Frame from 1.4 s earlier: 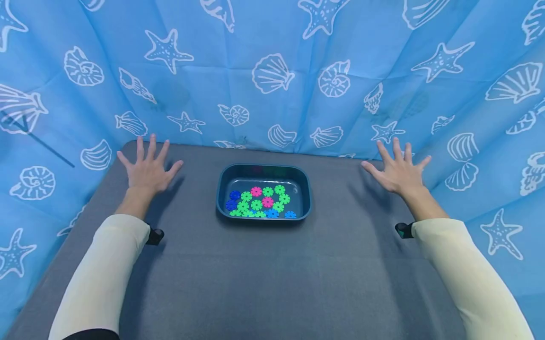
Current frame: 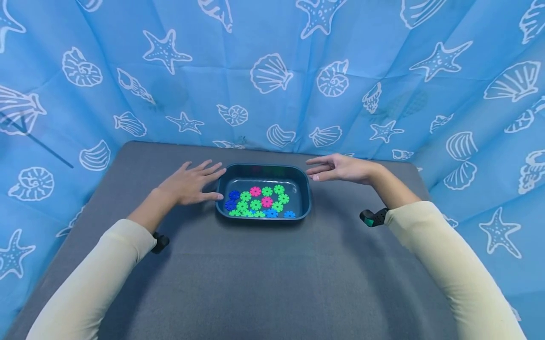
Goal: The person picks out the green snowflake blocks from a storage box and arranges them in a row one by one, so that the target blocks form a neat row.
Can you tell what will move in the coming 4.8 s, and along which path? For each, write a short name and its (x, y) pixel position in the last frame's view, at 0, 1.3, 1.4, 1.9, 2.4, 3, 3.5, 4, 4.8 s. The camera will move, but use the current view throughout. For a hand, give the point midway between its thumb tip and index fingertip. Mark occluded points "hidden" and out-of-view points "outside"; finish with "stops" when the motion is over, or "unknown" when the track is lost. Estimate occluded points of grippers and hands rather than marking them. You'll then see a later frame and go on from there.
green snowflake block: (278, 206) (278, 206) (278, 206) (277, 210) (278, 214) hidden hidden (278, 214) (309, 193)
right hand: (315, 170) (282, 193) (281, 194) (280, 198) (279, 204) (279, 214) (278, 214) (278, 205) (312, 183)

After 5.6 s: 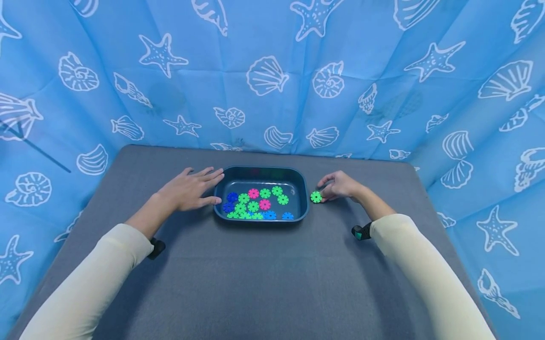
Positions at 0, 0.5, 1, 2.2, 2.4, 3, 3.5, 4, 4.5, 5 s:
green snowflake block: (283, 199) (283, 199) (283, 199) (283, 199) (283, 200) (276, 209) (275, 215) hidden hidden hidden
right hand: (326, 191) (324, 194) (324, 191) (284, 184) (282, 187) (277, 196) (279, 204) (278, 213) (277, 217) (276, 218)

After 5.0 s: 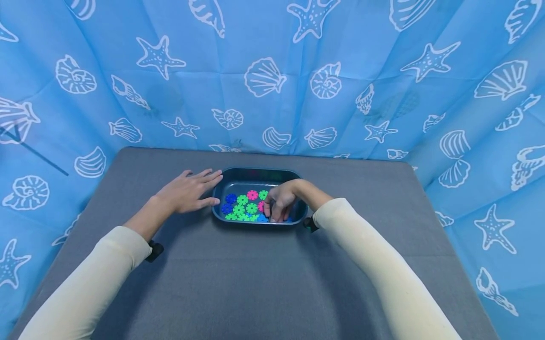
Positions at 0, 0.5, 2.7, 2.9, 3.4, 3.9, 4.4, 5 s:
green snowflake block: hidden (276, 219) (321, 201) stops
right hand: (275, 219) (276, 213) (332, 196) (333, 196) (328, 184) (304, 167) (285, 178) (277, 185)

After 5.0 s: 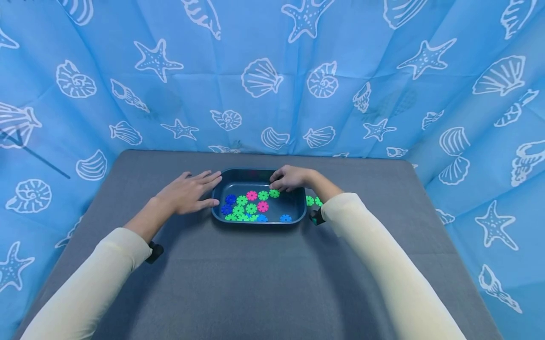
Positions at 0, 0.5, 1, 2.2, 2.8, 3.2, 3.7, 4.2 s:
green snowflake block: (274, 193) (273, 205) (273, 216) hidden (269, 211) (280, 199) (319, 191) (334, 197)
right hand: (276, 185) (274, 195) (273, 204) (271, 219) (271, 203) (283, 190) (323, 181) (342, 190)

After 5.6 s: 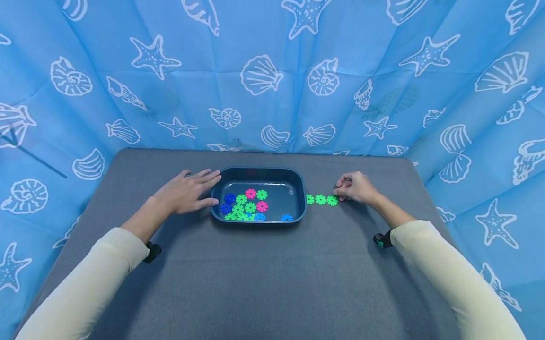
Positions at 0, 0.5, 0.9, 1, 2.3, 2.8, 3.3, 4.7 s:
green snowflake block: (261, 195) (261, 195) (261, 195) (261, 195) (269, 205) (264, 213) (265, 216) hidden
right hand: (341, 190) (308, 165) (278, 178) (275, 180) (272, 197) (268, 204) (267, 212) (264, 217)

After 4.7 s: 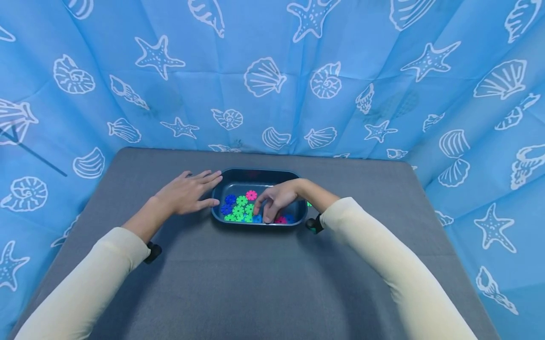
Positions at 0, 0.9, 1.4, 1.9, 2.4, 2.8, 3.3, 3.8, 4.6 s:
green snowflake block: hidden (286, 215) (317, 201) (343, 202) (344, 204) (343, 203) (343, 204) (343, 204) hidden
right hand: (265, 218) (289, 206) (322, 194) (352, 197) (355, 201) (355, 202) (354, 199) (320, 171) (264, 198)

